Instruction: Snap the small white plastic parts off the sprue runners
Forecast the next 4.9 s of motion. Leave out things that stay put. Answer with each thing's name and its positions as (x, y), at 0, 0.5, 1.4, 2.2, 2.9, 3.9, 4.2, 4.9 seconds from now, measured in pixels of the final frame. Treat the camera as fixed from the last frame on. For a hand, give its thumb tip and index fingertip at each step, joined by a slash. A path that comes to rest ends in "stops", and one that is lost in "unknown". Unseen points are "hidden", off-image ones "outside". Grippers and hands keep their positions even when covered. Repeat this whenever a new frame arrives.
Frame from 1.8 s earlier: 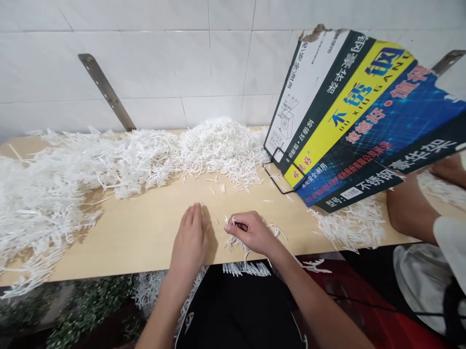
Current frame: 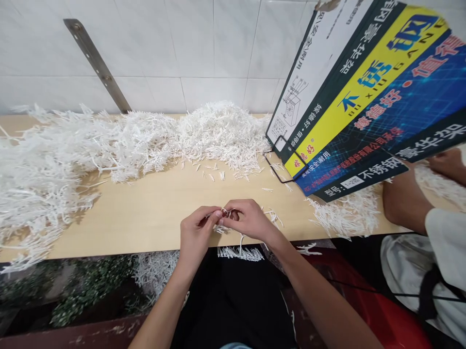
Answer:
white plastic sprue runner with small parts: (237, 235) (238, 235) (239, 234) (239, 233) (237, 235) (236, 237) (261, 224) (253, 224)
left hand: (221, 211)/(223, 212) (223, 216)/(228, 213) (223, 224)/(232, 213) (231, 224)/(232, 218) (228, 221)/(230, 213) (218, 222)/(226, 225) (204, 214)/(207, 217) (214, 155)/(212, 148)
right hand: (221, 219)/(225, 221) (226, 214)/(228, 221) (228, 214)/(231, 220) (231, 215)/(235, 220) (229, 218)/(233, 224) (222, 223)/(231, 226) (255, 189)/(258, 201) (244, 195)/(251, 205)

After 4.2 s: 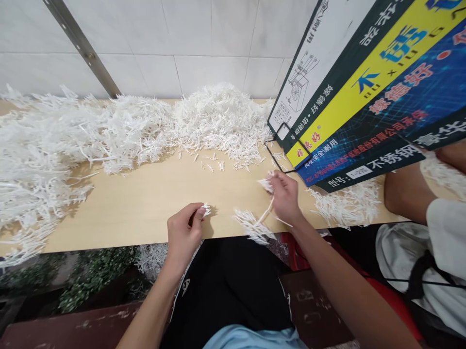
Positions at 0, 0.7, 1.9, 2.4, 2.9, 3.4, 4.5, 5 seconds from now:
left hand: (202, 206)/(206, 208) (212, 143)/(209, 136) (262, 193)/(258, 200) (248, 198)/(245, 212) (243, 201)/(241, 198) (264, 194)/(255, 210) (253, 208)/(239, 215) (257, 207)/(252, 220)
right hand: (256, 180)/(258, 192) (244, 186)/(251, 196) (252, 187)/(248, 190) (249, 190)/(246, 193) (249, 190)/(246, 194) (253, 188)/(250, 193) (247, 206)/(251, 206) (244, 200)/(249, 205)

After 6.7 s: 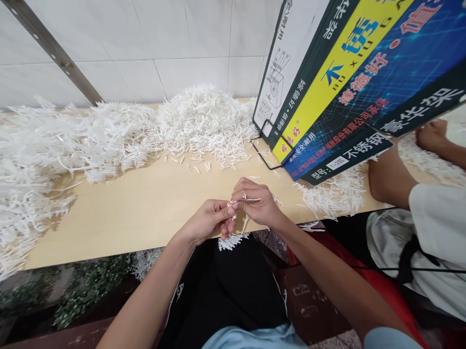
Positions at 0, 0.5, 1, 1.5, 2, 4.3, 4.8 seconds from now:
white plastic sprue runner with small parts: (237, 222) (236, 220) (236, 197) (238, 202) (235, 198) (309, 238) (190, 307)
left hand: (239, 207)/(233, 219) (230, 213)/(223, 222) (201, 187)/(204, 200) (248, 181)/(241, 196) (220, 172)/(219, 178) unknown
right hand: (232, 205)/(233, 207) (235, 193)/(238, 200) (243, 177)/(246, 184) (244, 179)/(243, 186) (244, 174)/(244, 181) (308, 260)/(295, 265) unknown

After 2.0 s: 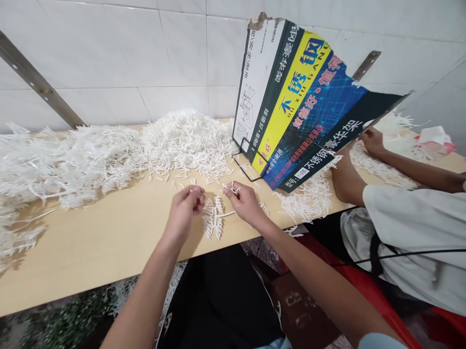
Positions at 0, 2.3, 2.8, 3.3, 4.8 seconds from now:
white plastic sprue runner with small parts: (220, 211) (290, 243) (177, 329) (202, 291) (194, 213)
right hand: (227, 188)/(228, 195) (291, 265)/(280, 271) unknown

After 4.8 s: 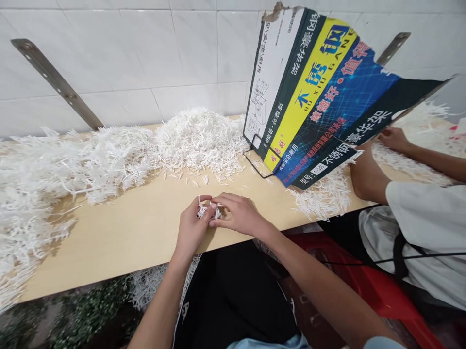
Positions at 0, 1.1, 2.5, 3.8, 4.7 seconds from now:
left hand: (216, 204)/(212, 200) (221, 207)/(222, 215) (215, 207)/(217, 212) (210, 201)/(215, 199) (212, 207)/(213, 207)
right hand: (209, 223)/(211, 204) (226, 193)/(229, 212) (231, 182)/(222, 186) (221, 192)/(212, 181) (216, 204)/(217, 211)

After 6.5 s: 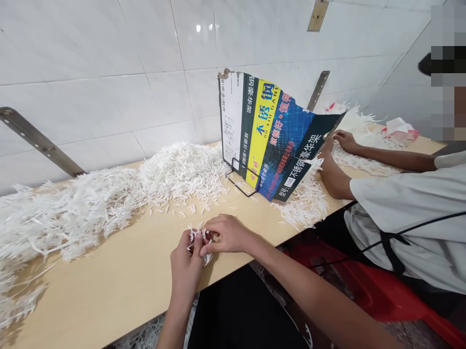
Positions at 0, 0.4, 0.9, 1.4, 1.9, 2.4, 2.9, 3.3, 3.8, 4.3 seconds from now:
white plastic sprue runner with small parts: (202, 240) (209, 240) (200, 237) (196, 236) (202, 233) (202, 233) (208, 239) (215, 242) (202, 236) (194, 233)
left hand: (201, 233)/(201, 239) (208, 237)/(208, 233) (199, 231)/(202, 231) (193, 232)/(196, 231) (200, 234)/(204, 236) (199, 235)/(203, 238) (206, 239)/(209, 243) (210, 242)/(212, 247) (200, 237)/(202, 238) (196, 232)/(197, 231)
right hand: (200, 251)/(208, 241) (214, 208)/(217, 221) (207, 218)/(202, 211) (202, 235)/(201, 235) (199, 239)/(200, 233) (210, 212)/(205, 206) (212, 207)/(209, 211) (213, 205)/(216, 217) (205, 219)/(205, 223) (201, 228)/(196, 227)

